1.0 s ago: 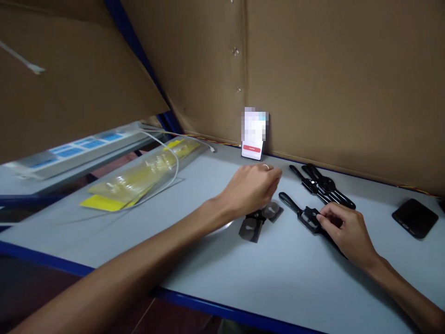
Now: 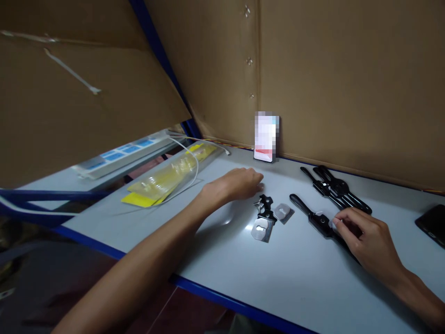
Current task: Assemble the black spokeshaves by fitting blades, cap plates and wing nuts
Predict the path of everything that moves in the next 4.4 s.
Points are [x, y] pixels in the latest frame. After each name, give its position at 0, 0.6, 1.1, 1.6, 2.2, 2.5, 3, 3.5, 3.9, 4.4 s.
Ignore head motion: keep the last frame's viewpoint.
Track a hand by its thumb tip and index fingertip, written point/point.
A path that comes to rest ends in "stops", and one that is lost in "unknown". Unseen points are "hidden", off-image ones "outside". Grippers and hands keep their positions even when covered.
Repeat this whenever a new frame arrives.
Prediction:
black spokeshave: [322, 225] [322, 225] [322, 225] [322, 226] [326, 231] [330, 237] [328, 238] [327, 238] [328, 239] [325, 234]
black cap plate: [323, 221] [323, 221] [323, 221] [322, 223] [327, 229] [330, 235] [328, 236] [326, 236] [328, 237] [324, 232]
silver wing nut: hidden hidden [324, 234] [333, 220] [324, 221] [327, 224] [328, 225] [326, 227] [328, 227] [324, 224]
left hand: [260, 187]/[253, 190] [267, 187]/[267, 191] [316, 240]/[314, 242] [295, 209]/[305, 210] [299, 222]/[310, 224] [303, 227]/[312, 228] [303, 228]/[311, 228] [306, 233]/[318, 226] [306, 232]/[320, 227] [305, 229]/[312, 231]
right hand: [335, 220]/[338, 230] [339, 219]/[339, 230] [325, 237]/[323, 246] [334, 215]/[333, 222] [327, 219]/[326, 227] [331, 223]/[330, 233] [331, 227]/[328, 235] [331, 232]/[328, 241] [332, 225]/[331, 235] [329, 225]/[326, 233]

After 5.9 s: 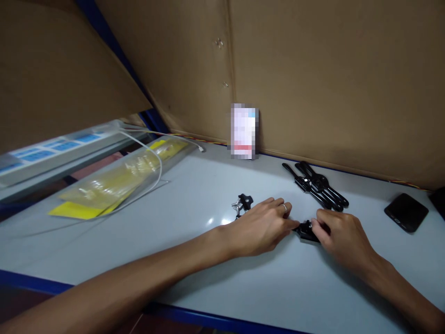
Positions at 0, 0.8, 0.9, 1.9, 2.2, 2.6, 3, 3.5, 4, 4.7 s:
right hand: [315, 220]/[321, 233] [309, 219]/[311, 227] [311, 219]/[313, 227] [311, 219]/[317, 231] [314, 216]/[320, 231] [313, 219]/[321, 236] [311, 219]/[316, 237] [312, 218]/[324, 239] [313, 215]/[328, 236] [315, 214]/[331, 236]

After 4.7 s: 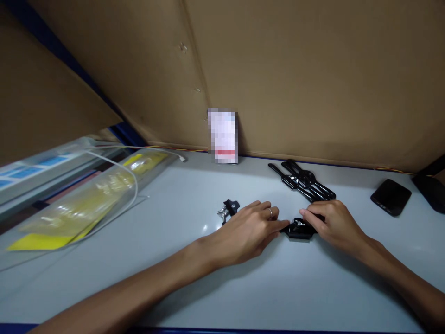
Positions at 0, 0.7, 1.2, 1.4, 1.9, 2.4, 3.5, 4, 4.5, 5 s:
left hand: [277, 230]/[289, 226] [277, 231]/[289, 227] [277, 231]/[288, 227] [277, 231]/[289, 227] [278, 232]/[287, 227] [285, 239]/[286, 225] [285, 239]/[283, 228] stops
right hand: [301, 211]/[319, 230] [298, 219]/[315, 240] [297, 222]/[296, 235] [298, 222]/[295, 229] [298, 223]/[301, 227] [298, 226]/[307, 231] [306, 225]/[311, 237] [307, 225]/[311, 236] [317, 236]/[306, 234] [317, 237]/[306, 236]

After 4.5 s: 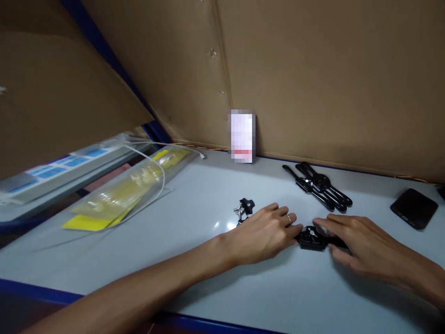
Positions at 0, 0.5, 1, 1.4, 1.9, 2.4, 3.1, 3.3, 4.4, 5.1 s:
black spokeshave: [312, 238] [312, 239] [312, 239] [310, 240] [311, 242] [309, 243] [312, 248] [311, 247] [305, 235] [288, 194]
black spokeshave: [321, 181] [321, 181] [321, 181] [321, 181] hidden hidden hidden hidden [322, 182] [341, 189]
slotted steel blade: [311, 247] [311, 248] [312, 247] [310, 247] [310, 250] hidden hidden hidden [302, 241] [286, 199]
black cap plate: [312, 236] [312, 236] [312, 236] [309, 237] [311, 240] [308, 241] hidden hidden [308, 232] [289, 192]
silver wing nut: [313, 233] [312, 233] [312, 232] [309, 231] [311, 234] [309, 232] hidden hidden [310, 228] [290, 189]
left hand: [296, 242]/[297, 231] [296, 239]/[303, 229] [297, 240]/[297, 231] [296, 240]/[291, 237] [295, 240]/[291, 236] [298, 242]/[292, 238] [299, 248]/[296, 242] [299, 248]/[298, 240] [285, 215]/[289, 215] [264, 187]/[269, 184]
right hand: [332, 242]/[320, 239] [332, 244]/[320, 241] [334, 243]/[322, 243] [313, 228]/[321, 242] [314, 227]/[327, 245] [312, 231]/[321, 248] [316, 233]/[322, 250] [314, 231]/[325, 249] [333, 194]/[331, 187] [348, 201]/[347, 201]

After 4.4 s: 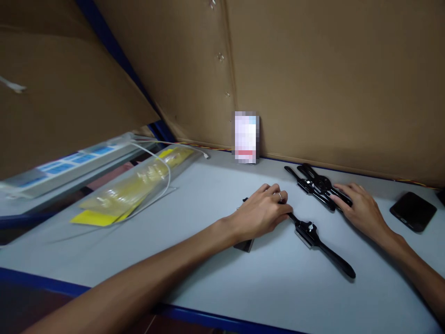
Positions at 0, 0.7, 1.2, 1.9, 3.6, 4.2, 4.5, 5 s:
black spokeshave: [307, 234] [289, 194] [292, 195] [302, 189] stops
black spokeshave: [323, 184] [341, 191] [345, 192] [346, 194] [357, 194] [363, 197] [363, 195] [324, 202]
slotted steel blade: [304, 239] [289, 199] [294, 200] [300, 191] [300, 191] [300, 191] [300, 191] hidden
black cap plate: [309, 231] [290, 192] [293, 193] [302, 187] stops
silver wing nut: [311, 227] [291, 189] [293, 190] [304, 185] stops
left hand: [287, 215]/[290, 215] [266, 187]/[271, 185] [275, 194]/[279, 193] [266, 194]/[279, 196] [300, 237]/[300, 235] [294, 225]/[297, 223] [293, 226]/[299, 220] [291, 207]/[283, 216]
right hand: [333, 196]/[332, 189] [347, 203]/[347, 203] [348, 204]/[354, 212] [346, 201]/[354, 206] [358, 202]/[357, 199] [363, 207]/[361, 206] [366, 204]/[364, 202] [338, 218]/[334, 214]

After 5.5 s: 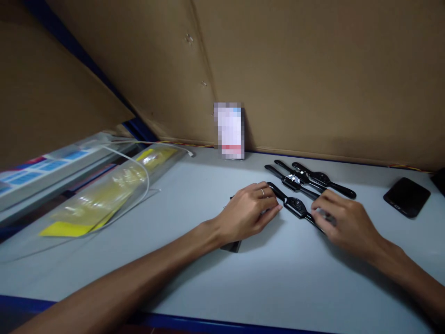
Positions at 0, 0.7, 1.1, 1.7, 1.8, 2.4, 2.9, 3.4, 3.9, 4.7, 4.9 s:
black spokeshave: [296, 207] [295, 208] [295, 208] [295, 208] [295, 208] [295, 207] [295, 207] [287, 214] [296, 218] [300, 230] [301, 230]
black spokeshave: [321, 178] [333, 179] [307, 198] [298, 204] [301, 201] [304, 197] stops
slotted steel blade: [260, 216] [260, 216] [260, 216] [260, 216] [260, 216] [259, 216] [266, 219] [295, 242] [310, 212] [302, 225] [303, 226]
left hand: [281, 205]/[275, 215] [258, 195]/[258, 206] [251, 192]/[262, 197] [248, 178]/[262, 179] [248, 171]/[258, 173] [257, 219]/[262, 206] [263, 221]/[266, 211] [294, 241]/[291, 238] [271, 204]/[281, 205] [271, 212]/[284, 214] [277, 213]/[284, 214]
right hand: [320, 208]/[316, 210] [339, 189]/[347, 197] [317, 213]/[329, 224] [313, 222]/[317, 222] [313, 219]/[318, 219] [311, 218]/[314, 217] [310, 219]/[312, 223] [300, 241]/[295, 240] [311, 208]/[314, 213] [305, 219]/[302, 220] [309, 217]/[309, 226]

